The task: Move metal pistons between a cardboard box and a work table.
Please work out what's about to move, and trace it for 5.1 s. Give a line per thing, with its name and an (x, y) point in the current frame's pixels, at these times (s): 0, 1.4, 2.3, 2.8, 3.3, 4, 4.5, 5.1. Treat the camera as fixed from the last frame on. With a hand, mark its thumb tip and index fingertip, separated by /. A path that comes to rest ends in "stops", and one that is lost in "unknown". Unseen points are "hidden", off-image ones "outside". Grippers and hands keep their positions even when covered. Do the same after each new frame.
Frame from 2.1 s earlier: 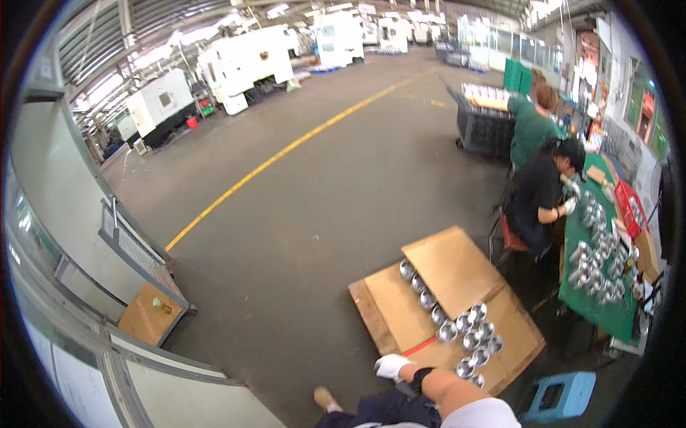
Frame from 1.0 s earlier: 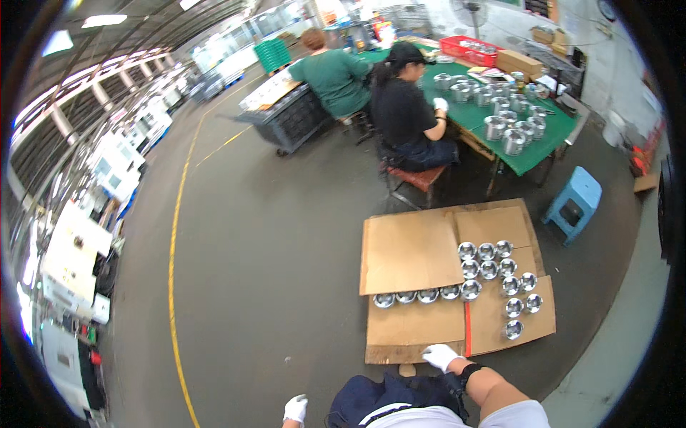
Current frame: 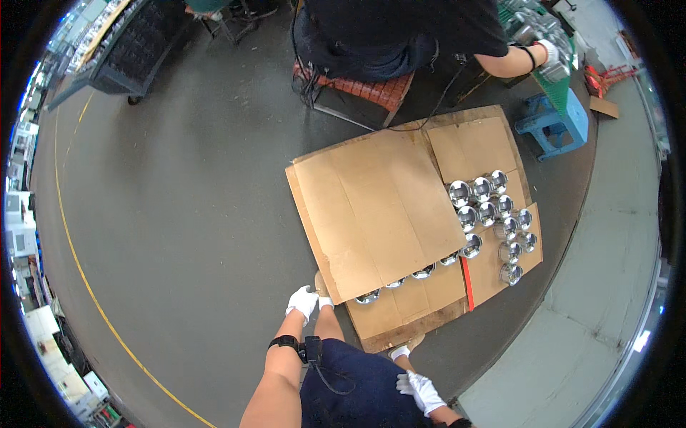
brown cardboard sheet: (377, 212) (396, 171) (360, 141) (368, 116) (355, 109) (374, 107) stops
pair of metal pistons: (367, 296) (367, 296) (367, 296) (367, 296) (367, 296) (355, 279) (347, 283) (293, 309)
pair of metal pistons: (394, 284) (394, 284) (394, 284) (394, 284) (394, 284) (384, 261) (385, 262) (438, 341)
left hand: (317, 295)/(308, 287) (353, 230)/(367, 240) (337, 178)/(358, 186) (319, 154)/(308, 162) (291, 157)/(283, 151) (362, 287)/(370, 275) (353, 292)/(356, 283) (294, 313)/(297, 303)
right hand: (409, 373)/(399, 378) (389, 382)/(383, 384) (402, 351)/(398, 353) (385, 353)/(380, 353) (389, 345)/(388, 351) (381, 269)/(380, 257) (380, 264)/(382, 256) (439, 346)/(438, 340)

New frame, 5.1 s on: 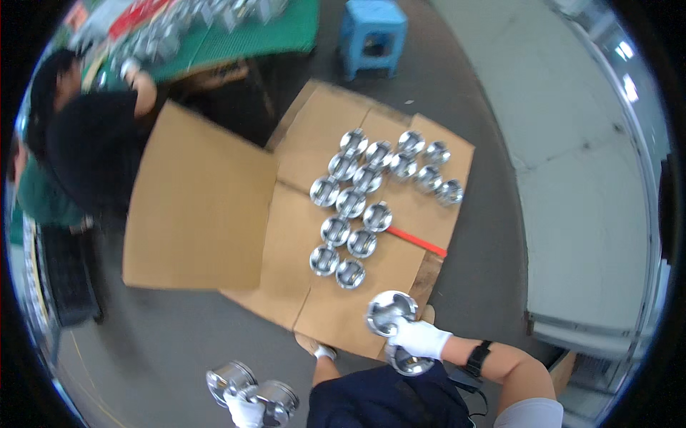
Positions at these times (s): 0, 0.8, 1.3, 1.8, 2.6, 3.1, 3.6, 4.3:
pair of metal pistons: (253, 394) hidden (608, 128) (579, 65) (509, 38) (455, 7) (429, 3) (294, 6)
pair of metal pistons: (401, 334) hidden hidden hidden outside outside outside outside
left hand: (256, 397)/(252, 389) (546, 281)/(546, 264) (522, 170)/(509, 169) (534, 108)/(524, 105) (489, 82)/(484, 89) (451, 50)/(440, 54) (433, 44)/(425, 48) (307, 30)/(300, 37)
right hand: (397, 342)/(395, 336) (599, 307)/(596, 297) (622, 192)/(622, 180) (589, 94)/(584, 85) outside outside outside outside

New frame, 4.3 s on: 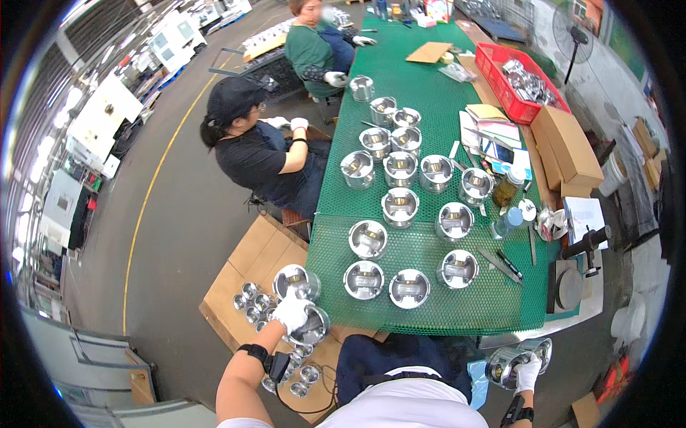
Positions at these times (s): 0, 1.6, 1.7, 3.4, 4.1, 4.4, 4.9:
pair of metal pistons: (301, 305) (317, 262) (317, 263) (355, 177) stops
pair of metal pistons: (519, 363) (492, 296) (493, 295) (484, 298) (452, 286) (449, 286) (455, 281)
single metal piston: (458, 269) (458, 269) (458, 269) (428, 258) (415, 246) stops
left hand: (306, 312)/(314, 306) (296, 292)/(303, 280) (296, 293)/(303, 280) (437, 281)/(434, 273) (424, 265)/(421, 253) (372, 279)/(373, 268) (337, 354)/(335, 348)
right hand: (516, 369)/(523, 357) (488, 303)/(485, 301) (489, 301)/(486, 300) (484, 309)/(476, 305) (448, 294)/(445, 293) (444, 296)/(443, 294) (457, 296)/(447, 283)

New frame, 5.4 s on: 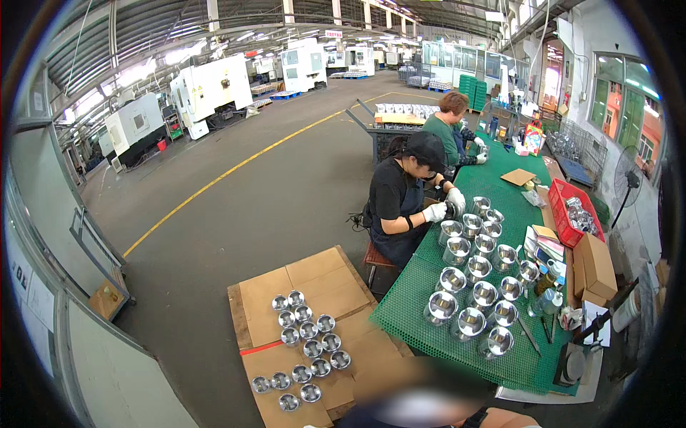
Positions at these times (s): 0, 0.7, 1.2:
right hand: (385, 420)/(399, 418) (433, 415)/(441, 413) (433, 406)/(436, 406)

